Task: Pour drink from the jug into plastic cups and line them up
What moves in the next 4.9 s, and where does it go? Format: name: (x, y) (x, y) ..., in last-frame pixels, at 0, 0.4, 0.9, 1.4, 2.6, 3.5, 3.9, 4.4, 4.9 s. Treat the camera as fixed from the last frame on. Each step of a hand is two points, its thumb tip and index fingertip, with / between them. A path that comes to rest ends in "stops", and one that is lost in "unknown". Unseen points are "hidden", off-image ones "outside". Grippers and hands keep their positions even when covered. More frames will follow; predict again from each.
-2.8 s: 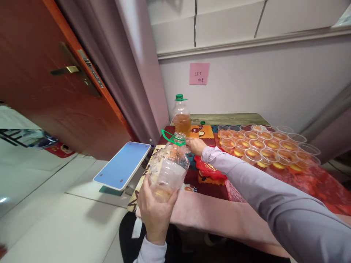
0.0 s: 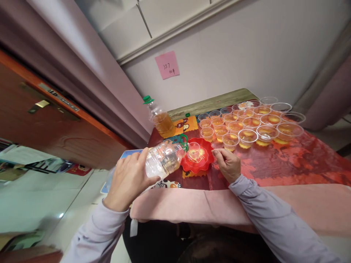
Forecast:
clear plastic jug with green handle: (155, 164) (155, 163) (155, 161) (154, 160) (151, 160) (150, 161) (157, 162) (144, 170) (153, 174)
left hand: (155, 175)/(149, 151) (154, 173)/(148, 149) (155, 172)/(149, 147) (154, 172)/(148, 146) (152, 172)/(147, 146) (151, 172)/(147, 145) (157, 173)/(140, 154) (152, 186)/(126, 180) (161, 189)/(131, 181)
right hand: (215, 151)/(212, 154) (216, 151)/(213, 154) (216, 151)/(213, 154) (216, 151)/(213, 155) (216, 151)/(213, 154) (216, 151)/(213, 154) (215, 151)/(212, 154) (200, 156)/(202, 149) (189, 155)/(193, 143)

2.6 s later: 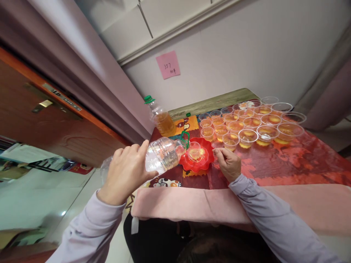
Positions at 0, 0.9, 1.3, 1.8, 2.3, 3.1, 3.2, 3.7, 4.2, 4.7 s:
clear plastic jug with green handle: (152, 159) (151, 160) (158, 161) (145, 168) (153, 173) (150, 170) (151, 169) (150, 173) (153, 169) (160, 168)
clear plastic cup: (194, 151) (194, 151) (194, 151) (194, 151) (192, 151) (246, 153) stops
clear plastic cup: hidden hidden hidden hidden hidden hidden hidden (174, 147) (197, 149) (196, 153)
left hand: (153, 170)/(147, 145) (152, 171)/(147, 144) (158, 172)/(141, 153) (153, 184)/(127, 179) (161, 187)/(132, 179) (157, 185)/(130, 177) (157, 185)/(130, 177) (156, 187)/(128, 182) (158, 186)/(131, 178) (160, 184)/(141, 165)
right hand: (216, 150)/(213, 154) (216, 150)/(213, 153) (215, 150)/(212, 153) (200, 155)/(203, 149) (189, 154)/(193, 143) (235, 156)/(253, 140) (229, 155)/(245, 137) (170, 150)/(171, 147) (193, 153)/(200, 152) (200, 157)/(207, 140)

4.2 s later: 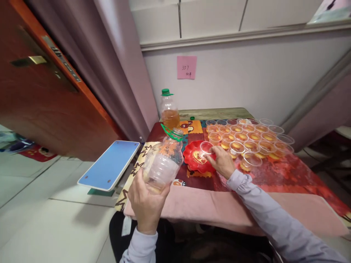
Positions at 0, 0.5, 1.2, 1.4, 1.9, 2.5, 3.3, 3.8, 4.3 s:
clear plastic jug with green handle: (166, 161) (176, 161) (178, 152) (177, 150) (178, 141) (188, 126) (190, 119) (158, 131) hidden
left hand: (169, 179)/(141, 167) (172, 178)/(155, 155) (173, 165)/(173, 138) (174, 162)/(176, 135) (176, 154)/(183, 129) (191, 136)/(203, 126) (194, 128)/(207, 115) (168, 141)/(149, 134) unknown
right hand: (204, 153)/(209, 153) (211, 158)/(219, 143) (227, 153)/(231, 143) (228, 153)/(232, 143) (229, 153)/(232, 143) (227, 153)/(231, 143) (227, 154)/(229, 144) (226, 158)/(230, 146) (221, 179)/(219, 170)

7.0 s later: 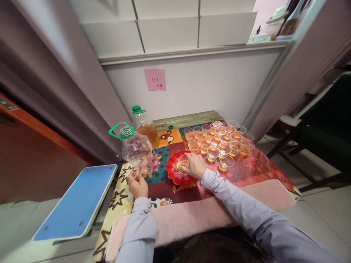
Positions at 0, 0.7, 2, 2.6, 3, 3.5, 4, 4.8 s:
clear plastic cup: (183, 164) (247, 153) (239, 159) (236, 159) stops
left hand: (140, 171)/(134, 169) (140, 173)/(134, 169) (229, 172)/(220, 161) (225, 171)/(219, 162) (181, 188)/(172, 180) (177, 183)/(170, 177) (183, 189)/(176, 182) (178, 193)/(172, 182)
right hand: (180, 166)/(183, 156) (241, 150)/(249, 145) (234, 154)/(240, 151) (235, 161)/(241, 153) (219, 176)/(218, 169) (197, 175)/(199, 167) stops

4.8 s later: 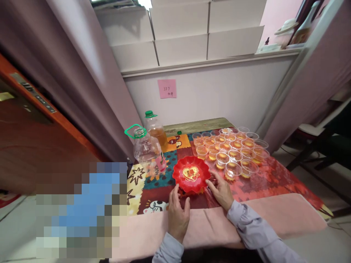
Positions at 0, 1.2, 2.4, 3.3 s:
left hand: (185, 197)/(178, 184) (186, 198)/(179, 185) (192, 201)/(185, 185) (191, 200)/(183, 186)

